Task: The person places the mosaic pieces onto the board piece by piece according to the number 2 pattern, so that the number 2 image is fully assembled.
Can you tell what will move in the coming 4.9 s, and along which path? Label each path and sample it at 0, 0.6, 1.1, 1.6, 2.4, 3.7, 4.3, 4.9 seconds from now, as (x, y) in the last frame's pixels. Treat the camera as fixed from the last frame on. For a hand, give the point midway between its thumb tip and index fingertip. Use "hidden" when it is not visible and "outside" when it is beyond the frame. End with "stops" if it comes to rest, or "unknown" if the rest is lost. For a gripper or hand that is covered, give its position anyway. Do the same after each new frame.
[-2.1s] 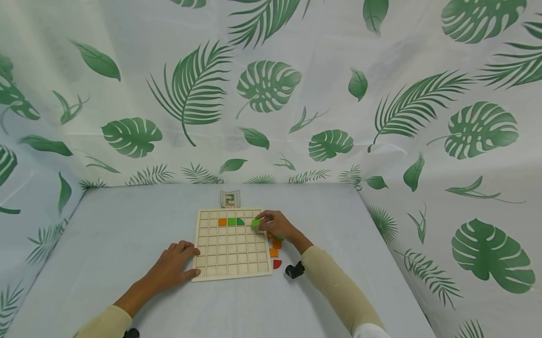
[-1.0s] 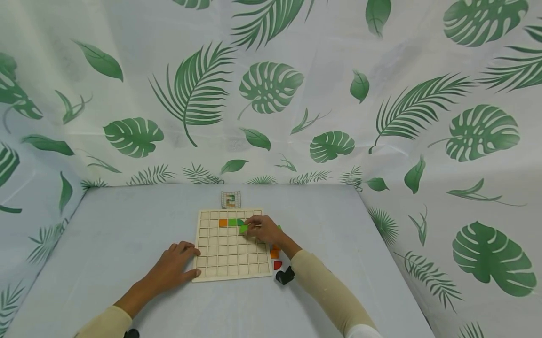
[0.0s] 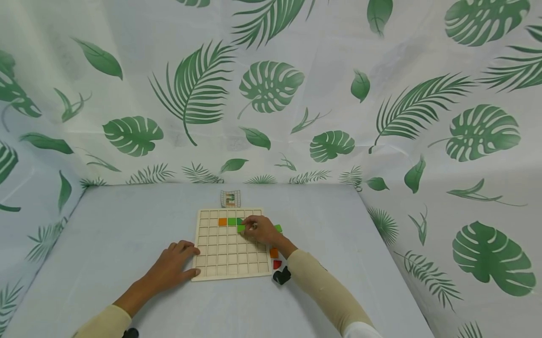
right hand: (251, 229) (251, 229) (252, 228) (275, 221) (281, 226) (278, 228) stops

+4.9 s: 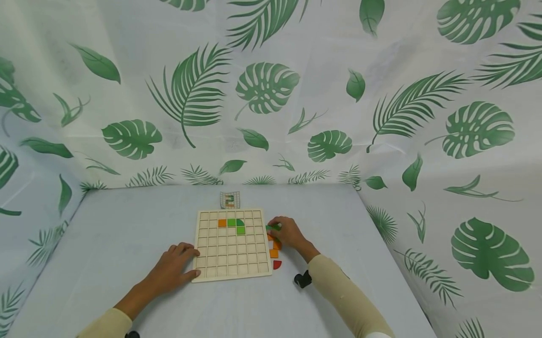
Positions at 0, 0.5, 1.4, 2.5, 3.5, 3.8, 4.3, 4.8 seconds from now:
dark green quarter-circle tile: (269, 227) (269, 227) (262, 233) (245, 237) (241, 239) stops
right hand: (277, 228) (275, 227) (267, 235) (252, 237) stops

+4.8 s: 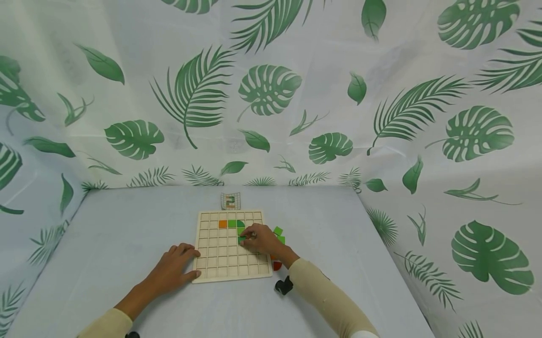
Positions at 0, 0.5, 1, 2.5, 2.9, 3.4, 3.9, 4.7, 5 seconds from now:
light green square tile: (278, 231) (278, 231) (278, 231) (277, 231) (277, 231) (277, 231) (276, 229) (254, 233) (245, 233)
right hand: (250, 240) (264, 233) (283, 230) (285, 231) (285, 231) (285, 231) (283, 229) (263, 232) (254, 234)

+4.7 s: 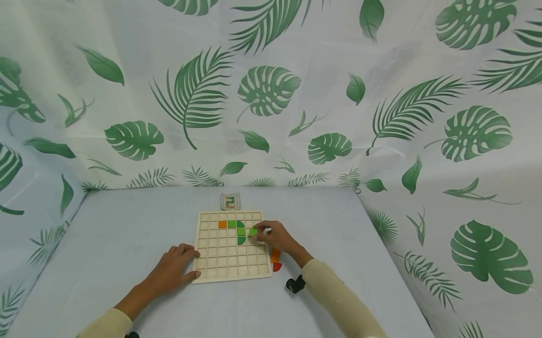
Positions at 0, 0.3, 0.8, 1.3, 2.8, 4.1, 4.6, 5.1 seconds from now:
light green square tile: (253, 233) (245, 233) (234, 240) stops
right hand: (262, 232) (254, 234) (244, 240) (240, 241) (246, 236) (286, 258) (285, 265) (286, 264)

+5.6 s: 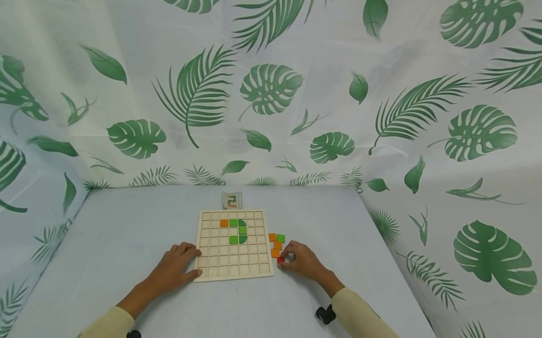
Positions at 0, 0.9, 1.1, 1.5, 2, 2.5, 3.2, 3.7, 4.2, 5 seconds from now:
red quarter-circle tile: (280, 260) (282, 261) (281, 261) (283, 260) (284, 260) (284, 259) (284, 257) (274, 249) (262, 246) (243, 238)
right hand: (288, 262) (288, 262) (288, 262) (287, 261) (289, 261) (289, 262) (285, 260) (277, 251) (269, 247) (251, 239)

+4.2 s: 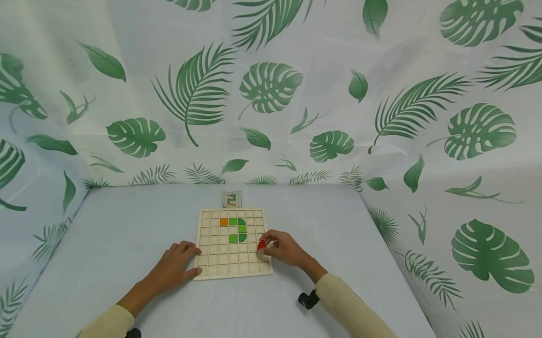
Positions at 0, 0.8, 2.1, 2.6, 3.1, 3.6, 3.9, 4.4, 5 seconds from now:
red quarter-circle tile: (262, 245) (242, 237) (225, 238) stops
right hand: (269, 246) (251, 238) (234, 238) (233, 239) (233, 239) (235, 237) (249, 231) (276, 228) (290, 237)

